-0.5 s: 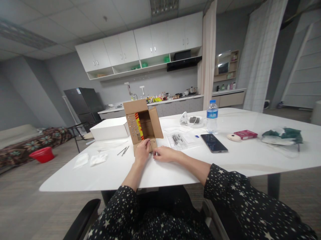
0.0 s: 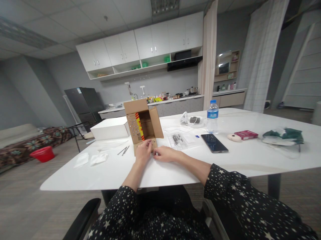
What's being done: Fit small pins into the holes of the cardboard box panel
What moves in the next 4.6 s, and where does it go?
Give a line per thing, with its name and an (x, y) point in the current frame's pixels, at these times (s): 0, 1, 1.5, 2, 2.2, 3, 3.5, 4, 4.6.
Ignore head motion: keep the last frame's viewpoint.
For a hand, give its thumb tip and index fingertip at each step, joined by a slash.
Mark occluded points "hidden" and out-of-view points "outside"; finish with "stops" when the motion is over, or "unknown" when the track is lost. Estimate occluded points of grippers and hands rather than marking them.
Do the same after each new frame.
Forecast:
left hand: (151, 143)/(152, 141) (153, 143)/(154, 143) (154, 143)/(155, 144) (154, 143)/(155, 144) (153, 143)/(155, 144) (154, 143)/(154, 145) (154, 144)/(154, 146) (155, 144)/(153, 147) (151, 142)/(152, 142)

